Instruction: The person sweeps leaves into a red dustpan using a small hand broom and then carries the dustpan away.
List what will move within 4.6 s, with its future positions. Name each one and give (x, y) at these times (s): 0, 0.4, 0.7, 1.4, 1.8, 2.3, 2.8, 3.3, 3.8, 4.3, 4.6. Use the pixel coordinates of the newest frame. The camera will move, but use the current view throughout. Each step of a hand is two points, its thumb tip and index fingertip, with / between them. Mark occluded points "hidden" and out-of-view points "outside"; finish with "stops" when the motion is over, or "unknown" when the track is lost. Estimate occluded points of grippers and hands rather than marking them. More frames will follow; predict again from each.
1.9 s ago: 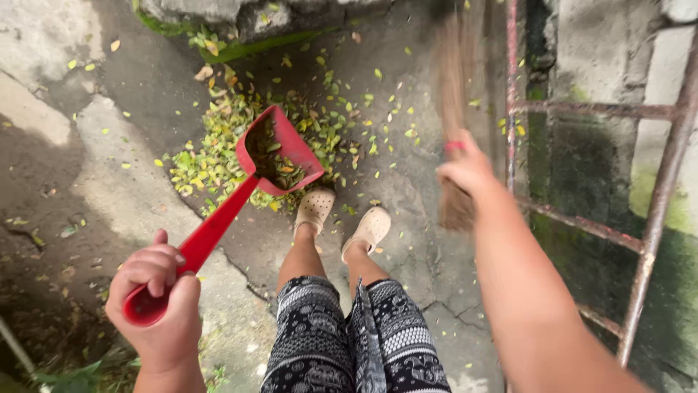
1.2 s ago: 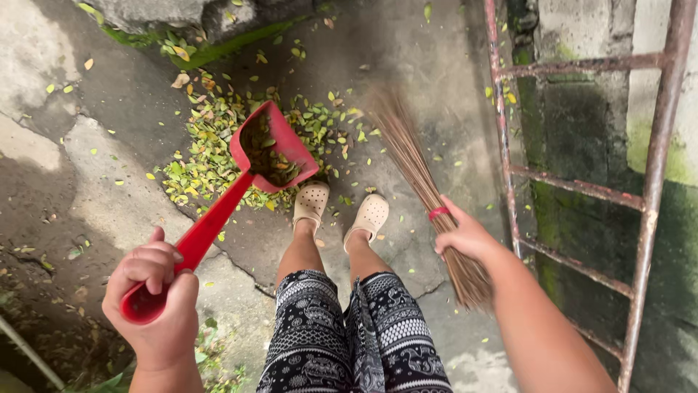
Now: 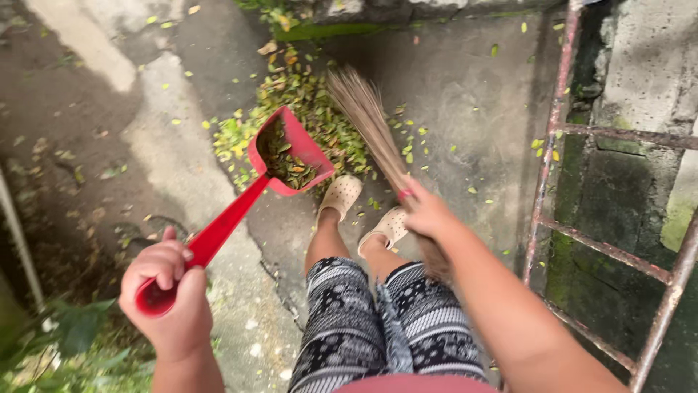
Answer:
red long-handled dustpan: (277, 166) (202, 261) (109, 300) outside outside outside outside outside outside (105, 136) (173, 125)
stick hand broom with red band: (393, 175) (439, 221) (378, 259) (259, 257) (154, 214) (180, 190) (226, 210) (246, 263) (248, 271) (351, 292) (301, 239)
left hand: (193, 264)/(174, 286) (107, 360)/(70, 392) (28, 380)/outside outside outside outside outside outside outside (54, 172)/(21, 173) (138, 160)/(115, 156)
right hand: (407, 223)/(406, 174) (444, 284)/(455, 225) (377, 326)/(400, 266) (264, 321)/(285, 256) (154, 259)/(178, 203) (174, 229)/(196, 201) (217, 257)/(238, 226) (245, 303)/(259, 270) (251, 315)/(262, 278) (325, 327)/(350, 300) (278, 268)/(300, 250)

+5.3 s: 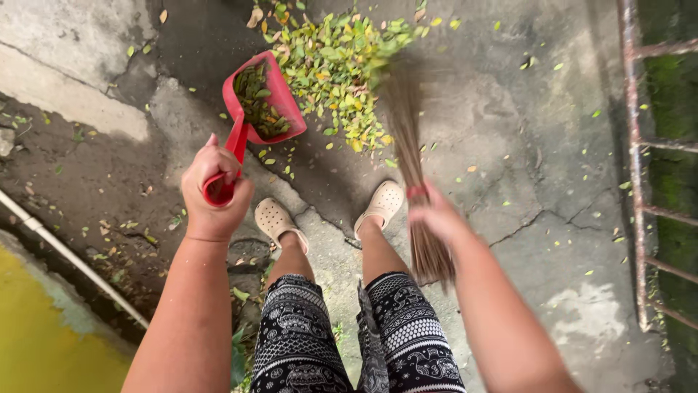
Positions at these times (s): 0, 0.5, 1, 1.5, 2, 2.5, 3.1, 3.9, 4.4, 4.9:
red long-handled dustpan: (254, 110) (244, 118) (217, 131) (204, 125) (212, 119) (223, 122) (211, 129) (168, 164) (154, 180) (167, 175)
stick hand broom with red band: (413, 172) (450, 113) (411, 71) (436, 177) (374, 215) (348, 225) (297, 203) (342, 199) (339, 186) (329, 219)
pile of green and yellow leaves: (340, 71) (331, 75) (310, 83) (303, 97) (282, 100) (281, 98) (266, 90) (258, 115) (253, 129) (247, 130)
left hand: (242, 175)/(227, 179) (250, 180)/(235, 180) (236, 188)/(220, 190) (236, 188)/(220, 187) (233, 187)/(218, 185) (233, 188)/(216, 188) (227, 195)/(213, 195) (185, 220)/(167, 229) (184, 227)/(164, 237) (197, 228)/(177, 235)
right hand: (415, 217)/(419, 184) (434, 164)/(443, 135) (403, 133)/(419, 79) (424, 233)/(447, 186) (376, 278)/(390, 224) (353, 276)/(370, 233) (305, 258)/(318, 207) (366, 246)/(356, 189) (375, 237)/(358, 179) (357, 267)/(349, 215)

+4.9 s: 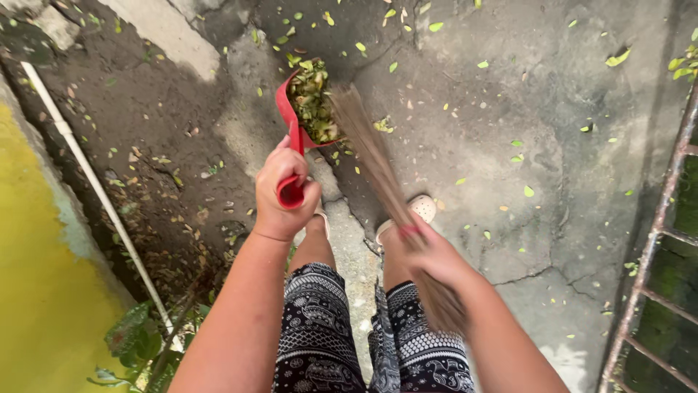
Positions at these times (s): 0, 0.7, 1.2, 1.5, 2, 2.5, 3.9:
red long-handled dustpan: (305, 117) (301, 127) (295, 128) (291, 134) (292, 146) (439, 255) outside
stick hand broom with red band: (397, 210) (470, 197) (409, 192) (472, 158) (385, 234) (583, 306) outside
pile of green and yellow leaves: (316, 100) (321, 105) (319, 110) (318, 107) (307, 111) (486, 237) outside
left hand: (310, 178)/(297, 179) (309, 184)/(298, 184) (291, 181)/(277, 182) (278, 182)/(264, 185) (267, 196)/(255, 201) (335, 308)/(312, 336) outside
right hand: (415, 264)/(416, 212) (469, 257)/(470, 217) (425, 244)/(430, 192) (450, 210)/(465, 175) (401, 301)/(401, 235) (574, 375)/(576, 315) outside

